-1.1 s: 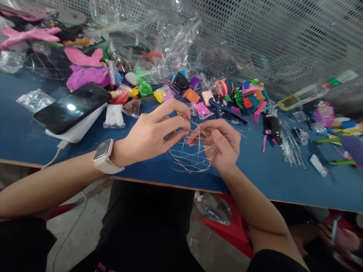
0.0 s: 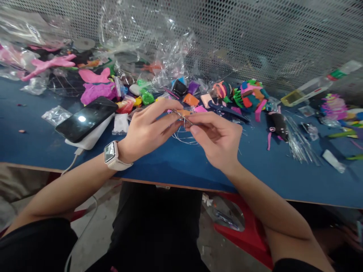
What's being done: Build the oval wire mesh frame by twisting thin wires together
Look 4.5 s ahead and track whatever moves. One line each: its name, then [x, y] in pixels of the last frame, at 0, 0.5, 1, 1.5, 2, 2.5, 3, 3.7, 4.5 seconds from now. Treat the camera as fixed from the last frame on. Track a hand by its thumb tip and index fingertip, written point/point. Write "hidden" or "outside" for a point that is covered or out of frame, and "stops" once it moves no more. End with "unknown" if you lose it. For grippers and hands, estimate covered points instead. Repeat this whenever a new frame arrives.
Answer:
oval wire mesh frame: [184, 128] [178, 133] [183, 143] [184, 139] [176, 113] [183, 102] [186, 99] [200, 102] [201, 99]
left hand: [178, 120]/[185, 121] [173, 110]/[177, 113] [183, 122]/[184, 123] [181, 118]/[181, 118] [162, 91]/[157, 101] [169, 100]/[166, 109] [167, 99]/[166, 109] [180, 108]/[175, 117] [176, 114]/[178, 119]
right hand: [189, 127]/[186, 121] [184, 124]/[182, 118] [177, 133]/[178, 136] [186, 123]/[182, 128] [195, 126]/[198, 124] [184, 120]/[188, 111] [175, 126]/[177, 111] [185, 118]/[174, 118] [199, 113]/[187, 111]

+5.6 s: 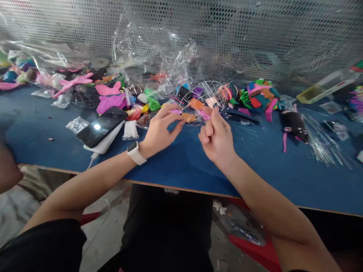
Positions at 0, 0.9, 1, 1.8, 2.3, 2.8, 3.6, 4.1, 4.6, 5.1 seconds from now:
oval wire mesh frame: [203, 104] [191, 119] [191, 120] [188, 126] [189, 129] [191, 131] [197, 141] [200, 151] [205, 168] [204, 165]
left hand: [181, 120]/[183, 121] [181, 128]/[184, 128] [182, 127]/[183, 127] [185, 134]/[183, 135] [186, 138]/[189, 138] [185, 136]/[189, 138] [190, 145]/[192, 148] [194, 157]/[198, 158] [197, 170]/[201, 173] [198, 169]/[199, 166]
right hand: [215, 102]/[201, 112] [201, 102]/[197, 113] [202, 103]/[199, 114] [191, 129]/[186, 131] [196, 131]/[189, 137] [197, 131]/[186, 135] [194, 135]/[189, 134] [192, 144]/[186, 138] [194, 160]/[182, 152] [194, 154]/[196, 163]

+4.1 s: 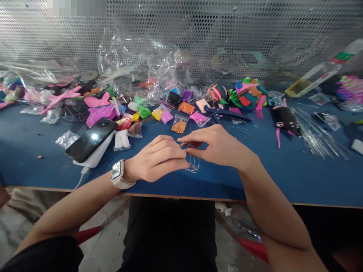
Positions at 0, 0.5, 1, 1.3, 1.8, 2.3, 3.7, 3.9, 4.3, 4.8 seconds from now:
oval wire mesh frame: [190, 157] [195, 175] [194, 171] [194, 170] [189, 159] [182, 144] [178, 150] stops
left hand: [183, 164]/[187, 165] [185, 179]/[190, 181] [186, 177]/[186, 175] [187, 173]/[185, 170] [181, 165]/[181, 163] [172, 155]/[171, 142] [169, 142]/[171, 143] [169, 142]/[172, 143] [169, 141]/[172, 142] [172, 138]/[172, 139]
right hand: [182, 150]/[176, 144] [185, 166]/[173, 160] [185, 160]/[188, 169] [183, 158]/[186, 168] [187, 157]/[175, 143] [183, 132]/[183, 128] [186, 144]/[178, 138] [186, 143]/[179, 139] [187, 143]/[187, 146] [185, 142]/[185, 146]

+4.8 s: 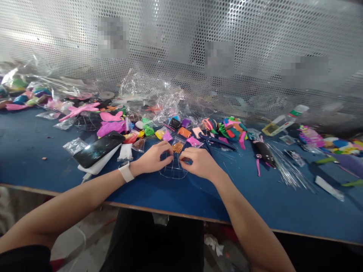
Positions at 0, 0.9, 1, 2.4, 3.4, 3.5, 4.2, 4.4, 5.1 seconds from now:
small bag of orange clay: [178, 147] [178, 147] [178, 147] [174, 145] [172, 141] [173, 141] [176, 140] stops
left hand: [171, 156]/[171, 157] [160, 144]/[165, 137] [160, 144]/[164, 137] [172, 141]/[172, 141] [173, 142]/[172, 138] [174, 143]/[174, 133] [175, 137]/[174, 139] [175, 138]/[173, 140] [174, 140]/[173, 143]
right hand: [181, 161]/[181, 164] [181, 149]/[181, 140] [179, 149]/[180, 140] [180, 139]/[179, 138] [176, 139]/[175, 141] [176, 137]/[177, 139] [176, 140]/[173, 140] stops

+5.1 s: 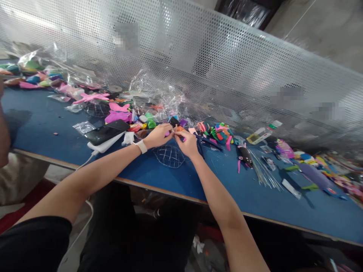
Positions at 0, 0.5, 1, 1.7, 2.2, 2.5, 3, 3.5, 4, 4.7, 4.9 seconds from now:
small bag of orange clay: [175, 132] [174, 134] [175, 134] [176, 133] [177, 133] [175, 133] [176, 132] [177, 132] [177, 133] [174, 139] [174, 140]
left hand: [173, 133]/[171, 136] [171, 134]/[170, 137] [172, 134]/[174, 136] [174, 134]/[172, 135] [174, 136]/[175, 135] [173, 135]/[174, 132] [170, 133]/[175, 130] stops
right hand: [175, 135]/[172, 135] [174, 137]/[171, 138] [175, 136]/[173, 134] [176, 136]/[173, 136] [177, 134]/[176, 130] [178, 134]/[174, 130] [178, 134]/[176, 121] [175, 135]/[179, 128] [178, 133]/[183, 129] [175, 136]/[179, 132] [175, 136]/[176, 135]

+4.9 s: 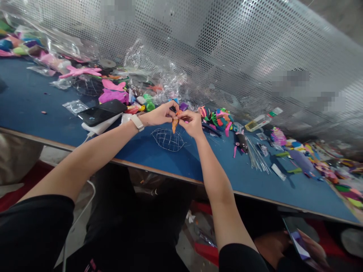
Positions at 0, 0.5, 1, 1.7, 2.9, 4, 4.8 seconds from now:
small bag of orange clay: [175, 124] [176, 126] [173, 129] [172, 123] [179, 125] [177, 106] [180, 108]
left hand: [175, 123]/[177, 113] [173, 125]/[178, 114] [171, 128]/[188, 117] [173, 117]/[178, 105] [179, 116]/[189, 104] [174, 106]/[168, 84] [175, 111]/[174, 88]
right hand: [175, 119]/[177, 119] [175, 122]/[176, 121] [173, 122]/[174, 121] [176, 117]/[176, 119] [174, 118]/[176, 119] [184, 112]/[187, 103] [177, 112]/[181, 106]

